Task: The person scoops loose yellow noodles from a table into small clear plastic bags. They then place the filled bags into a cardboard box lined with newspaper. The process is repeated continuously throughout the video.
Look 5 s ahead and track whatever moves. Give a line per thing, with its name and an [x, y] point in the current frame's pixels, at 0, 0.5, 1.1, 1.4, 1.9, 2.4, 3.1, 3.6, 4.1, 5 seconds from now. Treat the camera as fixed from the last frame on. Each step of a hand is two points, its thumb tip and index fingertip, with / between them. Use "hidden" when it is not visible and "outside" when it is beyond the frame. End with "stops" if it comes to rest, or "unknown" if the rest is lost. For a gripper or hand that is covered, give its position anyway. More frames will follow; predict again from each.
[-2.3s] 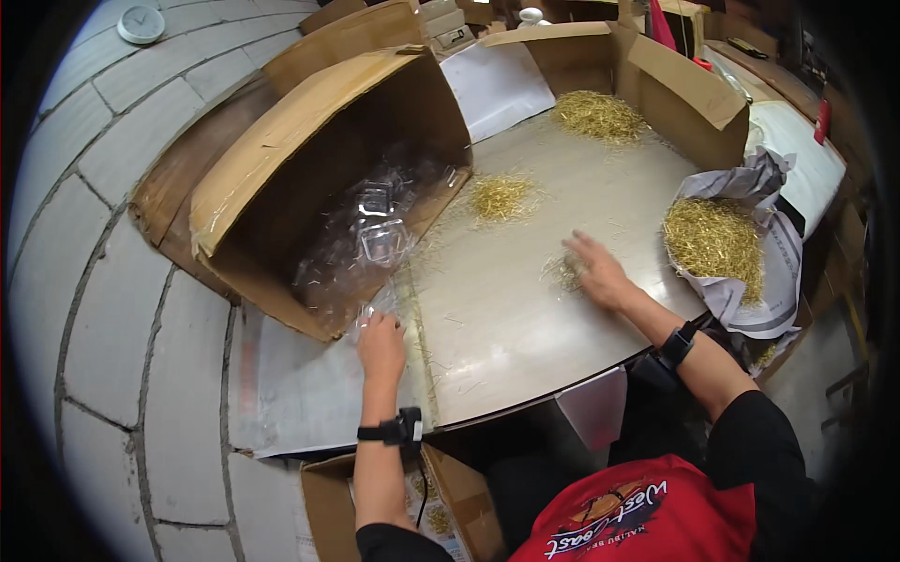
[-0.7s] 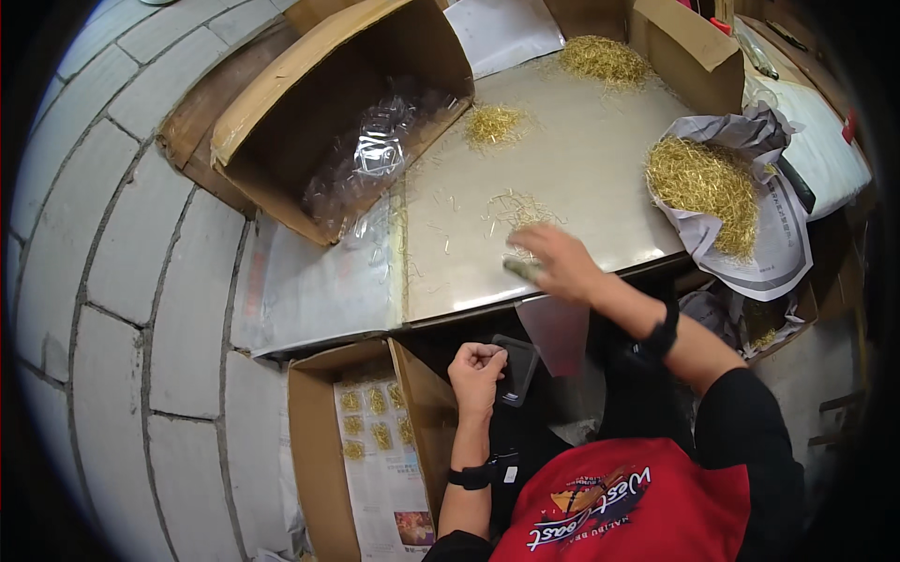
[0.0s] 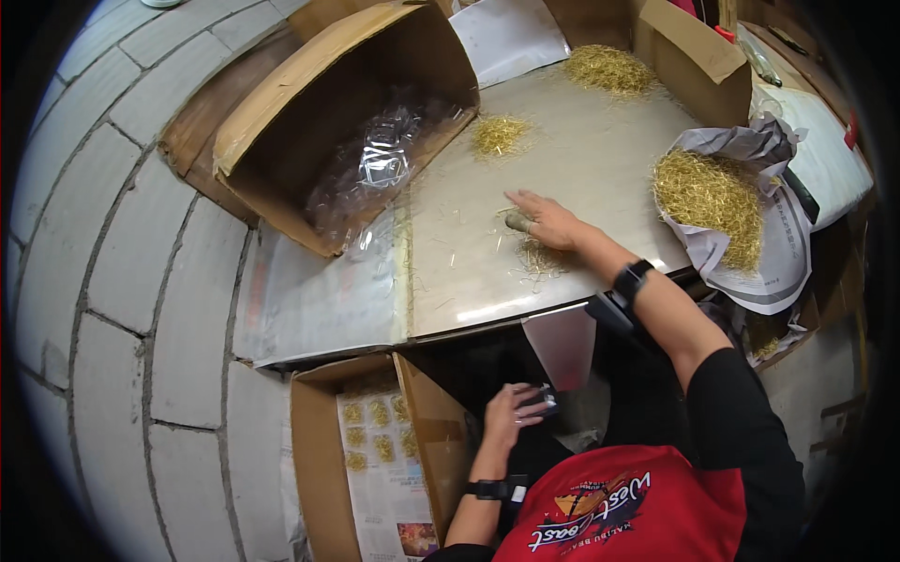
small clear plastic container: [539, 403] [572, 394] [563, 405] [559, 417] [550, 415] [537, 413] [523, 414] [532, 410] [572, 392] [561, 415]
portion of thin golden noodle-like pieces: [543, 256] [565, 371] [563, 407] [559, 420] [549, 416] [536, 414] [524, 415] [533, 412] [572, 394] [560, 416]
left hand: [509, 385]/[528, 386] [544, 370]/[569, 367] [547, 386]/[564, 380] [545, 404]/[557, 400] [521, 395]/[548, 395] [517, 400]/[531, 390] [510, 407]/[515, 401] [520, 398]/[527, 393] [549, 369]/[565, 367] [534, 394]/[558, 391]
right hand: [511, 225]/[512, 197] [536, 320]/[532, 292] [582, 411]/[560, 403] [586, 386]/[574, 377] [555, 401]/[547, 391] [561, 418]/[544, 398] [417, 293]/[403, 281] [530, 256]/[519, 237] [556, 366]/[539, 347] [572, 396]/[570, 391]

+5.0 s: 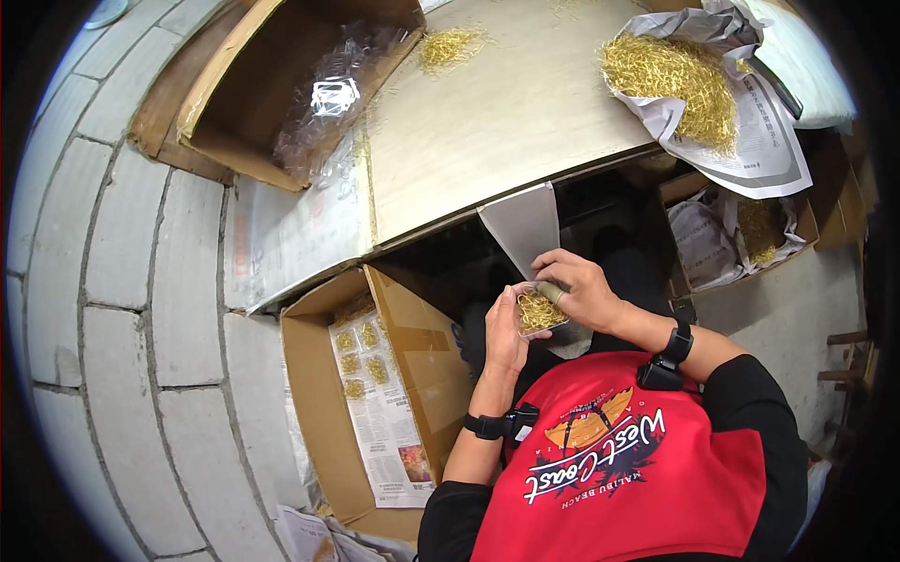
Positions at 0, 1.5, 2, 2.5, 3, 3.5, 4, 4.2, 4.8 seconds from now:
small clear plastic container: [539, 309] [504, 305] [500, 305] [445, 309] [417, 329] [310, 410] [394, 405] [390, 387] [390, 387]
portion of thin golden noodle-like pieces: [537, 311] [507, 307] [499, 311] [444, 312] [416, 333] [310, 410] [394, 405] [390, 387] [390, 387]
left hand: [506, 287]/[533, 284] [498, 296]/[517, 278] [489, 293]/[511, 278] [430, 293]/[460, 279] [434, 296]/[462, 283] [345, 388]/[350, 379] [438, 389]/[442, 388] [427, 394]/[425, 385] [427, 378]/[417, 365]
right hand: [545, 286]/[542, 280] [552, 293]/[539, 273] [542, 319]/[515, 295] [553, 263]/[540, 245] [492, 299]/[485, 257] [596, 265]/[573, 239] [600, 298]/[586, 281] [604, 303]/[593, 287] [609, 316]/[605, 304]

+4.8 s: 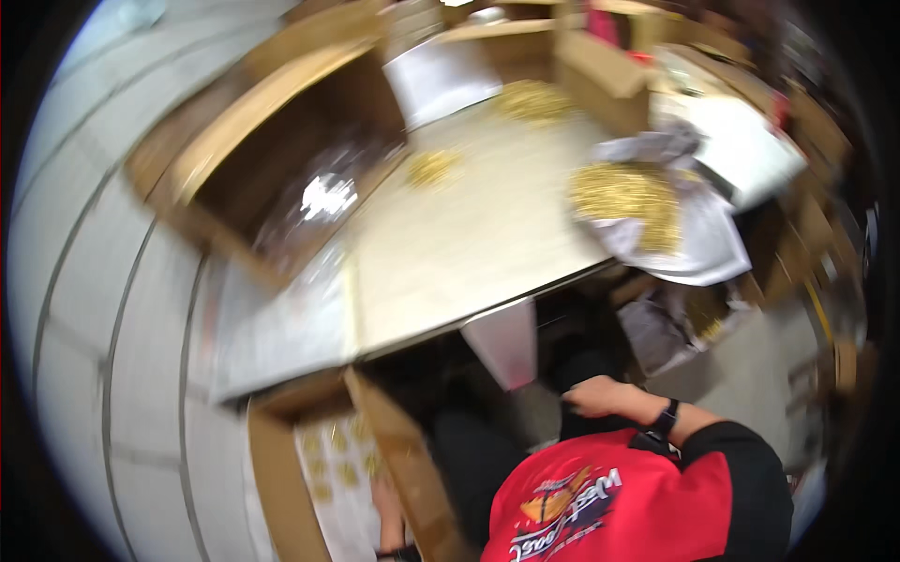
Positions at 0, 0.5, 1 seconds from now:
left hand: [397, 479]/[385, 466] [330, 473]/[328, 462] [382, 406]/[384, 398]
right hand: [577, 411]/[572, 402] [630, 381]/[625, 369] [618, 399]/[618, 397]

